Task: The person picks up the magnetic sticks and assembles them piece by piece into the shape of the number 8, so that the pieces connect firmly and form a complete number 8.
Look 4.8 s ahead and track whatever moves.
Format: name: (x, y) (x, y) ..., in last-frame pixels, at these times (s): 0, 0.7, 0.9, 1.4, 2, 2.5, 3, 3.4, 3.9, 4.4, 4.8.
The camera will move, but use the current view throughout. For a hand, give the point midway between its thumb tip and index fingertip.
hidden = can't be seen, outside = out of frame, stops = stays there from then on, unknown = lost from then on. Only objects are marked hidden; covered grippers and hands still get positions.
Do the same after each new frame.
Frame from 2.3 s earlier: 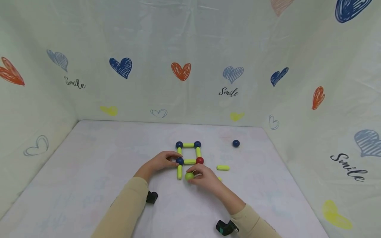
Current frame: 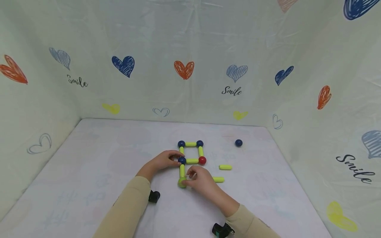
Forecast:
lime green magnetic stick: (218, 180) (218, 180) (218, 180) (218, 180) (217, 181) (217, 180) (216, 180) (214, 179) (210, 180) (205, 181) (201, 182)
right hand: (182, 182) (201, 178) (206, 178) (215, 180) (218, 183) (218, 183) (218, 182) (216, 182) (212, 182) (206, 182) (202, 184)

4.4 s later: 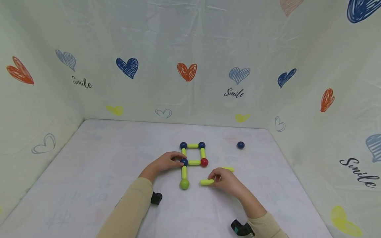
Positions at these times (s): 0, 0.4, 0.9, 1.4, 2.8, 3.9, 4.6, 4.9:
lime green magnetic stick: (207, 182) (203, 183) (200, 184) (197, 184) stops
right hand: (208, 184) (204, 185) (200, 187) (198, 186) (201, 182) (233, 153) (239, 147) (240, 146)

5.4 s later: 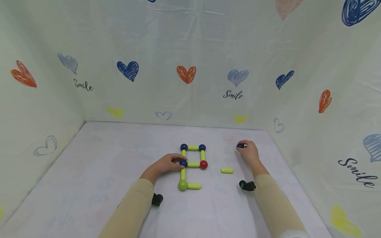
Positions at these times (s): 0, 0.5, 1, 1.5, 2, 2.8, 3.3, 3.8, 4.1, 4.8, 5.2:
dark blue magnetic ball: (240, 145) (241, 145) (240, 146) (237, 148) (231, 153) (224, 161) (220, 167) (216, 172) (213, 175) (209, 180) (208, 181)
right hand: (238, 147) (238, 146) (237, 147) (234, 149) (228, 154) (220, 162) (216, 168) (211, 175) (208, 178) (202, 185) (200, 187)

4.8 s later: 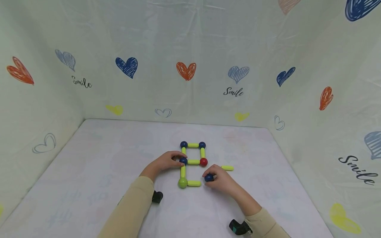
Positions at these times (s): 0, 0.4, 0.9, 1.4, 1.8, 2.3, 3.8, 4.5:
right hand: (202, 183) (200, 185) (199, 186) (197, 187) (197, 187) (197, 186) (199, 182) (213, 172)

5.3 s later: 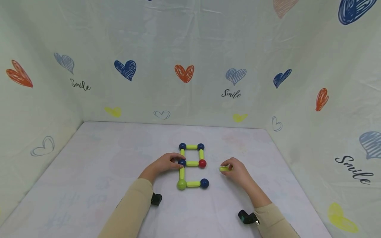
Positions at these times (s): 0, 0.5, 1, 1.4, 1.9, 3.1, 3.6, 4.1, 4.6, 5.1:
lime green magnetic stick: (226, 169) (225, 169) (225, 168) (222, 166) (215, 167) (205, 169) (203, 171) stops
right hand: (220, 171) (221, 171) (220, 171) (218, 168) (210, 168) (201, 166) (200, 167) (200, 168) (201, 170) (201, 172)

